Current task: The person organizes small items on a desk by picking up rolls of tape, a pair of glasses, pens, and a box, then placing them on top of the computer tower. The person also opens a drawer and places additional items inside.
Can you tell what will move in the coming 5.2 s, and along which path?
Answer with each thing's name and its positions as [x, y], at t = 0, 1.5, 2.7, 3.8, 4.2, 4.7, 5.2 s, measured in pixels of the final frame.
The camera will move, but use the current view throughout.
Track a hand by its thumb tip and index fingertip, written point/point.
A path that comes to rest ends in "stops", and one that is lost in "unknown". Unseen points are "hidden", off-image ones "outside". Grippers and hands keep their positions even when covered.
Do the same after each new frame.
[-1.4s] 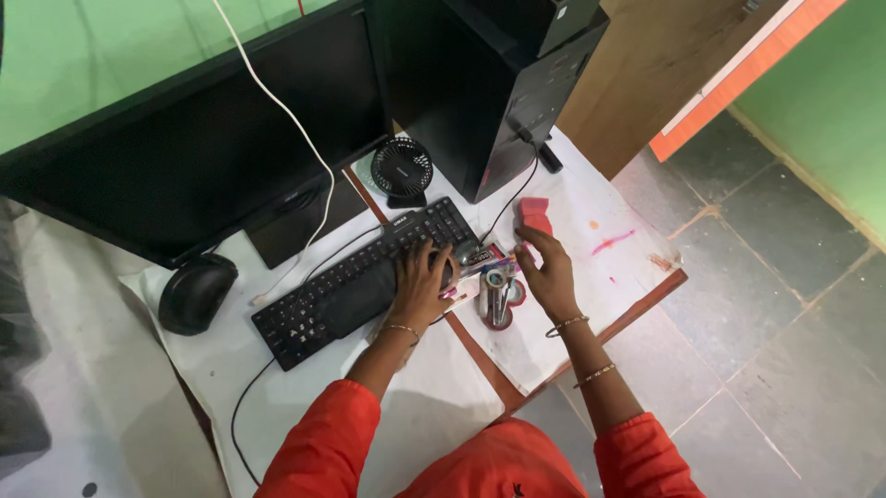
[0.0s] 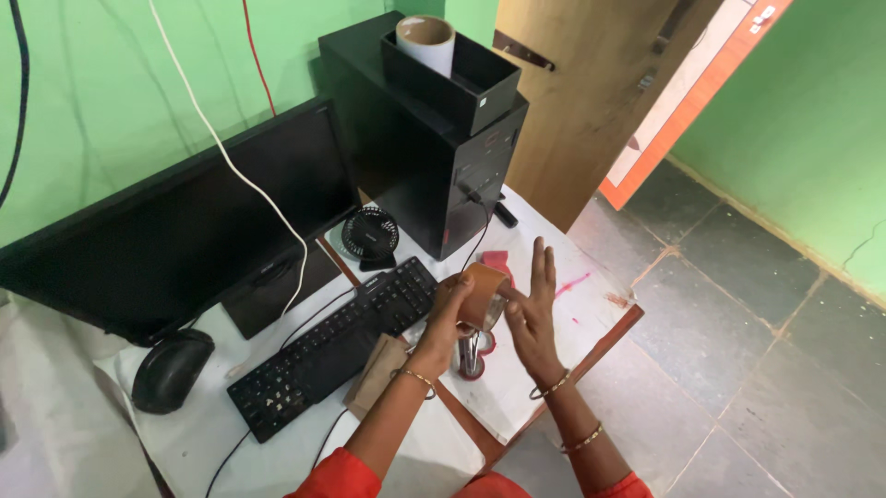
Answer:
brown packing tape roll: [479, 295] [538, 284] [557, 277] [573, 275] stops
left hand: [466, 281]/[469, 279] [534, 338]/[503, 244] [563, 330]/[569, 283] [554, 309]/[554, 233] [543, 310]/[558, 230] [539, 310]/[561, 232] [546, 308]/[559, 230]
right hand: [509, 302]/[492, 283] [553, 298]/[564, 260] [540, 314]/[585, 275] [569, 300]/[582, 297] [564, 298]/[569, 298] stops

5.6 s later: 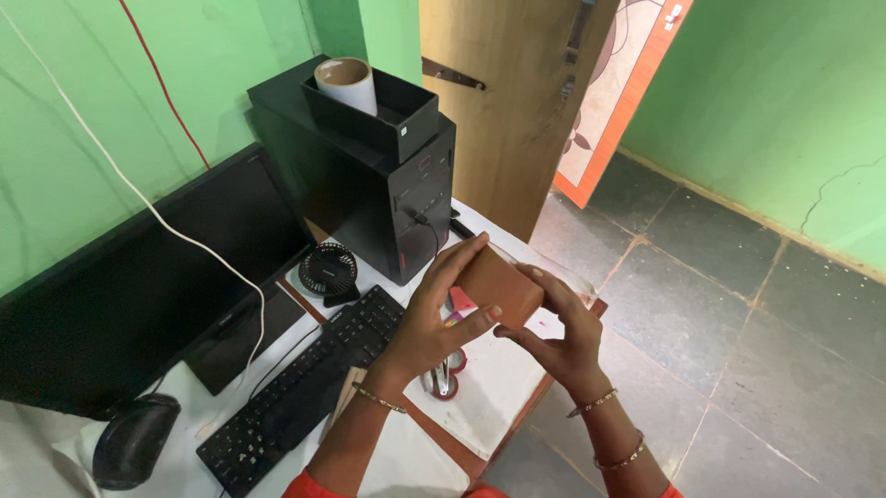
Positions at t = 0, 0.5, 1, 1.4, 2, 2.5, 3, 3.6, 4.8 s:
brown packing tape roll: [500, 288] [509, 283] [499, 283] [483, 279] [448, 240] [399, 151] [391, 68] [398, 104] [398, 104]
left hand: [497, 313]/[483, 237] [521, 326]/[493, 241] [517, 325]/[502, 264] [496, 317]/[473, 242] [461, 282]/[412, 196] [419, 176]/[353, 121] [412, 83]/[351, 36] [430, 108]/[377, 66] [411, 287]/[362, 234]
right hand: [496, 333]/[533, 269] [498, 331]/[541, 271] [501, 325]/[531, 266] [511, 308]/[507, 256] [495, 231]/[462, 230] [439, 189]/[457, 130] [411, 135]/[448, 70] [403, 151]/[433, 82] [427, 280]/[435, 229]

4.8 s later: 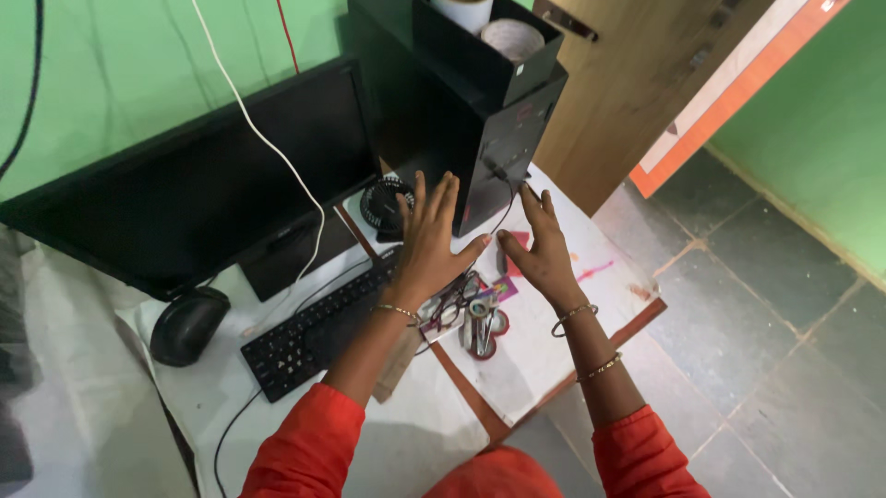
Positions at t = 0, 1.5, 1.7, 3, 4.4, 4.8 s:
pair of glasses: [450, 306] [450, 306] [459, 291] [510, 299] [526, 279] [531, 271]
left hand: [487, 240]/[451, 176] [456, 326]/[452, 304] [456, 312]/[455, 295] [512, 307]/[496, 265] [515, 270]/[515, 230] [517, 243]/[512, 200]
right hand: [502, 237]/[522, 187] [496, 326]/[498, 297] [501, 314]/[504, 292] [560, 301]/[550, 286] [564, 255]/[549, 256] [572, 235]/[555, 236]

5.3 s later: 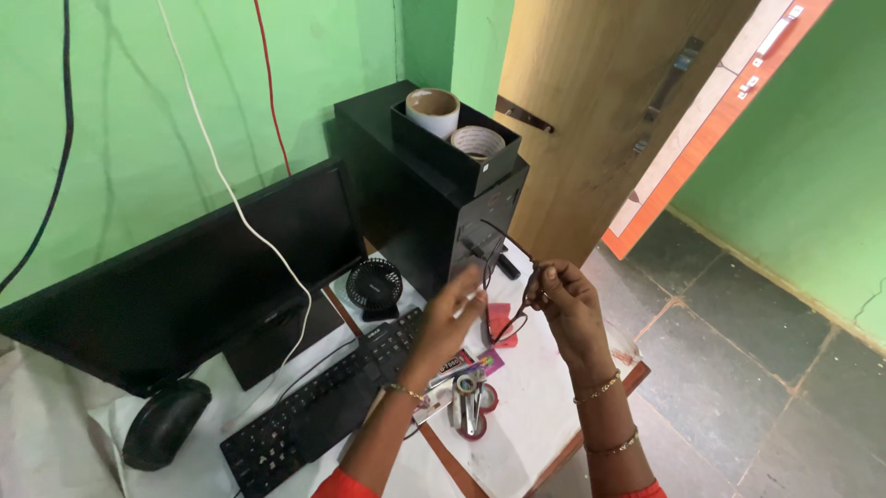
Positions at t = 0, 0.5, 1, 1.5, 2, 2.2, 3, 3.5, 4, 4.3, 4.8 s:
pair of glasses: [515, 300] [524, 259] [565, 187] [573, 172] [583, 174] [587, 182] [568, 249] [555, 229] [533, 186] [504, 170] [499, 164]
open black box: [455, 147] [455, 147] [455, 147] [455, 147] [455, 147] [455, 147] [455, 147] [455, 147] [458, 135] [447, 121] [445, 116]
left hand: [486, 293]/[476, 265] [504, 281]/[504, 260] [484, 196]/[473, 155] [483, 180]/[479, 156] [484, 191]/[475, 155] [505, 193]/[475, 134] [574, 282]/[549, 216] [505, 239]/[493, 205] [467, 172]/[486, 155] [449, 163]/[470, 139] [444, 165]/[469, 138]
right hand: [550, 271]/[540, 272] [556, 229]/[541, 230] [595, 148]/[579, 150] [585, 124]/[568, 136] [600, 127]/[585, 135] [609, 132]/[594, 140] [613, 196]/[594, 192] [599, 197]/[588, 199] [569, 189]/[564, 189] [539, 170]/[533, 170] [527, 163]/[529, 161]

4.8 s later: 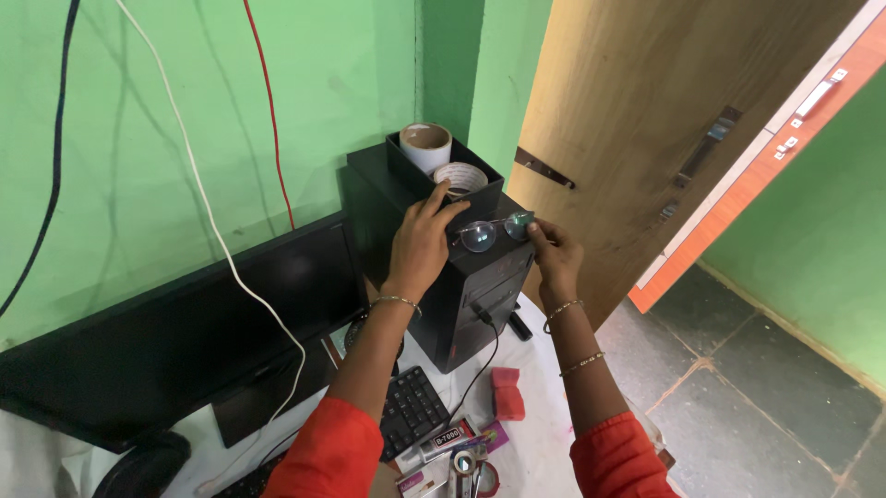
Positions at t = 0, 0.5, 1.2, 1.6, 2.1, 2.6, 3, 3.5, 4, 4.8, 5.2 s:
pair of glasses: [497, 231] [477, 245] stops
open black box: [444, 177] [430, 217] stops
left hand: [439, 230]/[465, 204] [440, 242]/[452, 201] [436, 373]/[428, 334] [441, 441]/[432, 397] [424, 473]/[418, 431] [424, 492]/[420, 449] [455, 488]/[452, 454] [485, 469]/[483, 441] [485, 484]/[466, 439] [458, 474]/[478, 447] [483, 487]/[482, 437]
right hand: [529, 227]/[532, 223] [539, 244]/[543, 233] [545, 360]/[534, 355] [519, 427]/[510, 422] [493, 472]/[487, 466] outside [498, 490]/[499, 494] [488, 493]/[488, 482] [501, 489]/[507, 467] [505, 493]/[508, 483] [511, 490]/[516, 486]

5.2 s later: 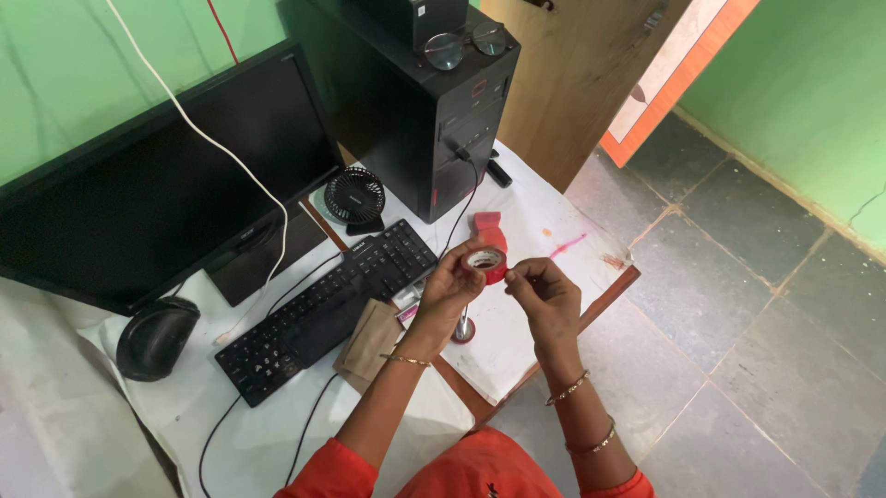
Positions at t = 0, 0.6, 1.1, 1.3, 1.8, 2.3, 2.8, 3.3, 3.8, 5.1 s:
small red tape roll: [485, 264] [477, 256] [485, 255] [489, 255] [486, 253] [489, 264] [494, 265] [494, 264] [501, 253] [448, 178]
left hand: [483, 275]/[480, 241] [480, 265]/[472, 234] [489, 268]/[479, 234] [497, 267]/[486, 232] [491, 265]/[482, 233] [490, 272]/[488, 240] [492, 275]/[496, 237] [487, 285]/[498, 240] [485, 262]/[499, 228] [430, 181]/[446, 161]
right hand: [508, 275]/[513, 273] [534, 262]/[529, 254] [512, 268]/[512, 263] [521, 264]/[520, 261] [521, 262]/[519, 262] [515, 266]/[515, 268] [520, 267]/[522, 267] [522, 254]/[526, 254] [503, 264]/[510, 238] [470, 196]/[465, 179]

